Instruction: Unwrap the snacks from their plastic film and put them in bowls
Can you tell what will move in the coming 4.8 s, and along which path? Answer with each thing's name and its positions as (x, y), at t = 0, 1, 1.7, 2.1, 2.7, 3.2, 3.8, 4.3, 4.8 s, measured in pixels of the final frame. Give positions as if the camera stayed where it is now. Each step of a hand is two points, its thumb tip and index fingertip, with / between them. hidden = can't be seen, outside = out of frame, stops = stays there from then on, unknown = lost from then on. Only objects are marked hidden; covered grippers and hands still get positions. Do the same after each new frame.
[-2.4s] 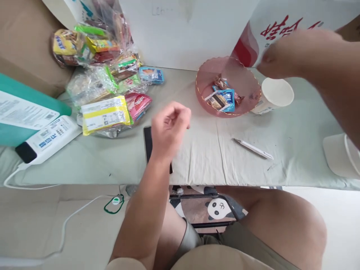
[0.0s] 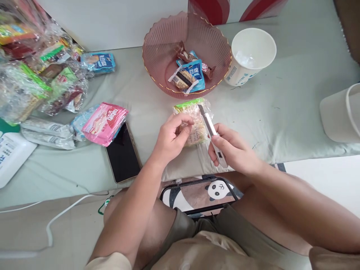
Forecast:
yellow and green snack packet bundle: (193, 121) (182, 119) (176, 130) (190, 145) (206, 153) (190, 135) (171, 140) (198, 142) (203, 134)
white utility knife: (212, 135) (198, 153) (212, 157) (248, 120) (251, 123) (254, 125) stops
clear plastic film sheet: hidden hidden hidden hidden (223, 126) (183, 97) (168, 100) (199, 134) (186, 144)
left hand: (190, 126)/(193, 126) (182, 134)/(176, 129) (175, 135)/(164, 126) (190, 149)/(181, 122) (199, 156)/(200, 130) (186, 125)/(185, 121) (170, 122)/(173, 122) (194, 137)/(184, 123) (165, 130)/(164, 139)
right hand: (204, 136)/(209, 141) (188, 159)/(202, 174) (215, 165)/(228, 176) (234, 131)/(240, 114) (230, 108)/(234, 114) (204, 148)/(200, 144) (204, 158)/(205, 154) (202, 137)/(198, 128) (218, 126)/(201, 123)

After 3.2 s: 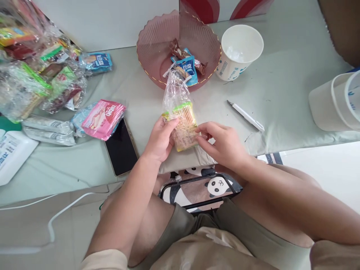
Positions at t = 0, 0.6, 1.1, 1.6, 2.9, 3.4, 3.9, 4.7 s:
yellow and green snack packet bundle: (183, 126) (175, 128) (198, 128) (201, 122) (183, 141) (179, 155) (206, 129) (199, 21)
clear plastic film sheet: (176, 92) (162, 94) (193, 126) (180, 134) hidden hidden (94, 129) (155, 122)
left hand: (180, 117)/(179, 115) (165, 115)/(167, 116) (187, 128)/(178, 116) (157, 117)/(157, 127) unknown
right hand: (197, 139)/(194, 136) (197, 147)/(198, 144) (195, 128)/(192, 122) (209, 118)/(194, 116) (203, 123)/(176, 133) (183, 138)/(175, 147) (207, 114)/(205, 116) (192, 4)/outside

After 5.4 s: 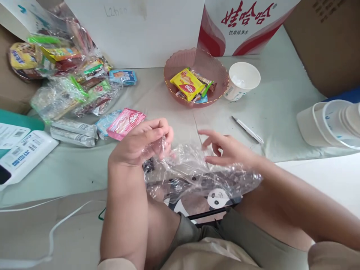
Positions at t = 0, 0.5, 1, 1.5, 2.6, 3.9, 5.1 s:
clear plastic film sheet: (194, 171) (211, 146) (208, 135) (198, 126) (197, 132) (199, 139) (215, 128)
left hand: (174, 132)/(157, 141) (191, 127)/(184, 113) (177, 112)/(173, 114) (180, 125)/(173, 125) (167, 113)/(160, 112) (189, 120)/(178, 99) (208, 140)/(211, 140)
right hand: (203, 157)/(194, 135) (239, 123)/(232, 140) (236, 112)/(233, 126) (236, 107)/(227, 122) (235, 126)/(236, 117) (205, 147)/(207, 145) (227, 138)/(231, 141)

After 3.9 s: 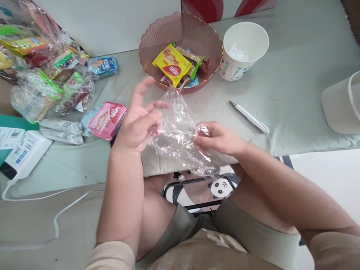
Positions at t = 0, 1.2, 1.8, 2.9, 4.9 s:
clear plastic film sheet: (181, 133) (196, 120) (196, 134) (197, 134) hidden
left hand: (164, 112)/(154, 85) (186, 136)/(188, 136) (197, 133)/(186, 118) (189, 129)/(194, 125) (125, 128)/(116, 111)
right hand: (186, 143)/(194, 139) (212, 132)/(219, 136) (198, 131)/(207, 133) (196, 139)/(198, 137) (224, 58)/(232, 58)

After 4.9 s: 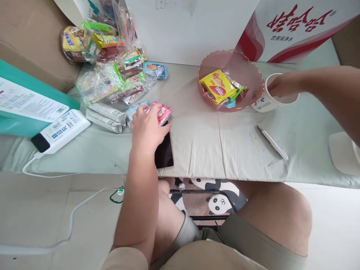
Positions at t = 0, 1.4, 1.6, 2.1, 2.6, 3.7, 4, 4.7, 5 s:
white utility knife: (273, 143) (255, 160) (254, 159) (253, 159) (248, 163) (274, 134) (307, 139) stops
pink and blue snack packet bundle: (159, 115) (231, 139) (231, 139) (232, 139) (228, 137) (224, 138) (231, 141) (209, 129) (222, 138)
clear plastic film sheet: hidden hidden hidden hidden hidden hidden hidden (222, 150) (227, 164)
left hand: (166, 126)/(163, 110) (236, 143)/(221, 131) (234, 142)/(222, 132) (231, 142)/(224, 132) (231, 136)/(218, 127) (218, 125)/(213, 122) (229, 129)/(225, 127) (201, 110)/(195, 115) (219, 140)/(217, 116)
right hand: (258, 89)/(265, 91) (241, 150)/(234, 161) (237, 148)/(233, 159) (236, 150)/(232, 162) (228, 157)/(230, 168) (270, 135)/(271, 128) (240, 142)/(242, 127) (234, 159)/(229, 161) (239, 147)/(234, 146)

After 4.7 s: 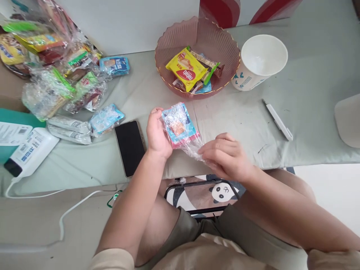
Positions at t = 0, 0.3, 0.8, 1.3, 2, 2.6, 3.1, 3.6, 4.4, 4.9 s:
pink and blue snack packet bundle: (179, 125) (194, 133) (199, 141) (198, 147) (192, 130) (193, 131) (212, 118) (209, 59) stops
clear plastic film sheet: (193, 149) (202, 164) (216, 168) (215, 132) (210, 124) (210, 114) (169, 115) (169, 131) (219, 120) (232, 118)
left hand: (161, 106)/(161, 112) (189, 137)/(187, 109) (208, 155)/(199, 107) (200, 155)/(205, 123) (199, 135)/(182, 106) (189, 113)/(192, 120) (144, 90)/(152, 103) (131, 91)/(147, 106) (200, 139)/(192, 123) (207, 134)/(191, 114)
right hand: (208, 157)/(201, 161) (211, 143)/(208, 142) (208, 139)/(205, 141) (229, 114)/(229, 116) (221, 122)/(228, 126) (208, 130)/(209, 121) (223, 124)/(218, 115) (237, 76)/(236, 76) (254, 105)/(247, 113) (259, 102)/(256, 111)

